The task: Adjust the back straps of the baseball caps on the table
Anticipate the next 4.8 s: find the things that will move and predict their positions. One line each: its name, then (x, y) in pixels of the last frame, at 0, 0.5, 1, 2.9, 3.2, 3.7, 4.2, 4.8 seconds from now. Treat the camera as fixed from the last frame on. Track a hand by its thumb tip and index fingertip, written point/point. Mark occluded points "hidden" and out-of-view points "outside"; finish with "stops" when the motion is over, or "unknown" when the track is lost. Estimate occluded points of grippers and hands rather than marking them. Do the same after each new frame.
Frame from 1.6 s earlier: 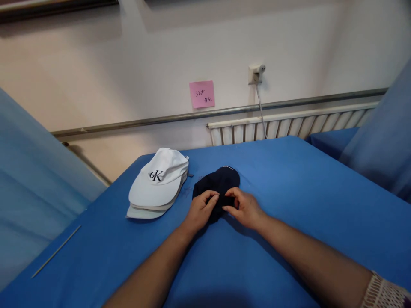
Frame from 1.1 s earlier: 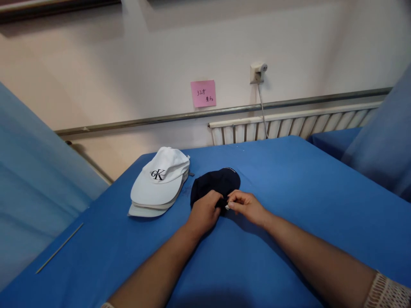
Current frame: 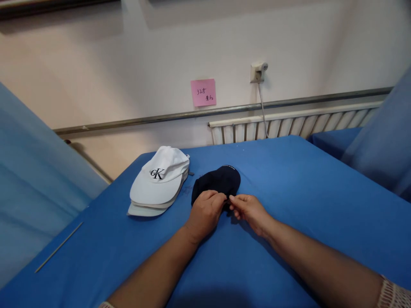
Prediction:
left hand: (224, 202)/(227, 200) (227, 208)/(233, 204) (228, 207)/(229, 203) (227, 205)/(226, 211) (227, 204)/(223, 212) (227, 203)/(225, 209) (228, 204)/(225, 207) (229, 201)/(224, 205)

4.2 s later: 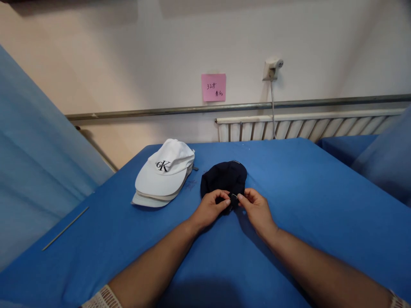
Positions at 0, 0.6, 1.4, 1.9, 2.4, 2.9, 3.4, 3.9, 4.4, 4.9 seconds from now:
left hand: (232, 201)/(229, 203) (234, 198)/(227, 201) (228, 200)/(232, 198) (228, 202)/(231, 201) (226, 201)/(231, 200) (225, 200)/(227, 197) (234, 209)/(231, 201) (233, 207)/(231, 204) (230, 204)/(232, 198) (232, 211)/(236, 199)
right hand: (237, 195)/(239, 196) (234, 197)/(234, 198) (235, 200)/(239, 200) (242, 199)/(239, 199) (241, 198)/(238, 201) (244, 198)/(243, 201) (242, 204)/(238, 201) (242, 206)/(240, 205) (237, 206)/(230, 200) (236, 206)/(238, 207)

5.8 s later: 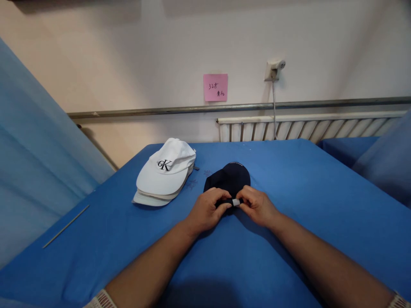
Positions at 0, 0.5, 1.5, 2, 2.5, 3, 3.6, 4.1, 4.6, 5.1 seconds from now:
dark navy baseball cap: (229, 183) (230, 188) (231, 189) stops
left hand: (229, 205)/(232, 201) (223, 195)/(223, 195) (224, 199)/(225, 197) (225, 193)/(224, 190) (229, 190)/(226, 189) (225, 185)/(223, 184) (227, 204)/(224, 207) (232, 206)/(229, 204) (225, 207)/(220, 209) (224, 196)/(223, 186)
right hand: (241, 204)/(239, 204) (239, 216)/(238, 210) (233, 217)/(240, 219) (233, 203)/(236, 198) (230, 204)/(231, 196) (239, 197)/(239, 199) (250, 189)/(251, 191) (246, 192)/(248, 195) (247, 188)/(249, 187) (241, 195)/(242, 198)

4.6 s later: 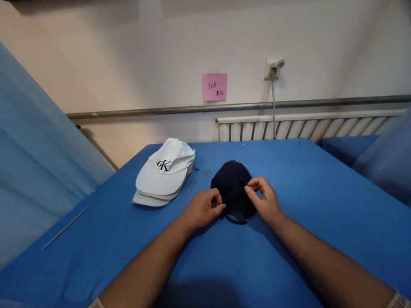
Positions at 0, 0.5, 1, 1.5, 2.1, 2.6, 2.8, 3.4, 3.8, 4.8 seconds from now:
dark navy baseball cap: (232, 190) (231, 191) (229, 193) (228, 193) (226, 194) (227, 196) (227, 196) (230, 198) (229, 196) (224, 199)
left hand: (225, 206)/(219, 208) (223, 195)/(223, 186) (213, 185)/(212, 190) (207, 198)/(208, 201) (202, 188)/(202, 189) (203, 191)/(204, 192) (203, 191)/(203, 192) (222, 191)/(223, 182) (221, 182)/(221, 177) (210, 182)/(213, 176)
right hand: (246, 188)/(248, 187) (240, 195)/(241, 198) (239, 194)/(241, 198) (239, 194)/(243, 199) (239, 199)/(242, 203) (243, 195)/(241, 196) (242, 196)/(240, 194) (243, 197)/(239, 187) (241, 197)/(240, 185) (239, 206)/(237, 201)

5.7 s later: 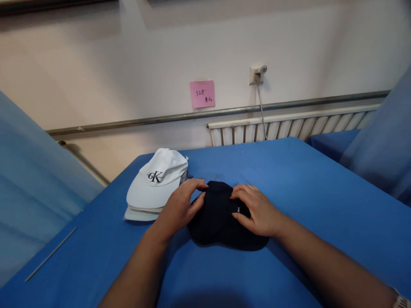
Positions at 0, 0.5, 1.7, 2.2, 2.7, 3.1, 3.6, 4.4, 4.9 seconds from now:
dark navy baseball cap: (223, 216) (223, 216) (225, 218) (226, 222) (222, 227) (222, 227) (223, 218) (272, 152) (292, 141)
left hand: (203, 194)/(207, 188) (202, 194)/(207, 188) (204, 194)/(209, 189) (201, 192)/(208, 185) (198, 190)/(204, 184) (198, 190)/(203, 184) (197, 190)/(201, 183) (211, 195)/(213, 188) (212, 194)/(214, 192)
right hand: (236, 214)/(231, 201) (239, 210)/(236, 206) (240, 205)/(240, 211) (252, 193)/(252, 191) (260, 221)/(267, 227) (261, 218)/(266, 227) (262, 214)/(267, 220) (297, 169)/(302, 169) (314, 150)/(311, 153)

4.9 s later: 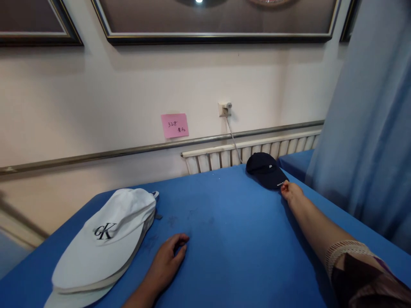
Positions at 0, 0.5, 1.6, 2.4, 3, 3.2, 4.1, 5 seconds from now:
dark navy baseball cap: (265, 169) (264, 172) (265, 181) stops
white CK baseball cap: (109, 232) (109, 232) (120, 234) (195, 260) (220, 261) (221, 227) (218, 223) (217, 222)
left hand: (186, 246)/(189, 240) (186, 246)/(190, 241) (118, 246)/(85, 244) (153, 247)/(151, 236) (175, 242)/(179, 243) (184, 245)/(192, 243) (200, 268)/(202, 258) (207, 274)/(211, 272)
right hand: (286, 176)/(284, 178) (287, 179)/(285, 180) (206, 265)/(206, 261) (239, 208)/(235, 207) (224, 224)/(224, 226) (236, 215)/(237, 217) (239, 216)/(239, 207) (229, 240)/(227, 242)

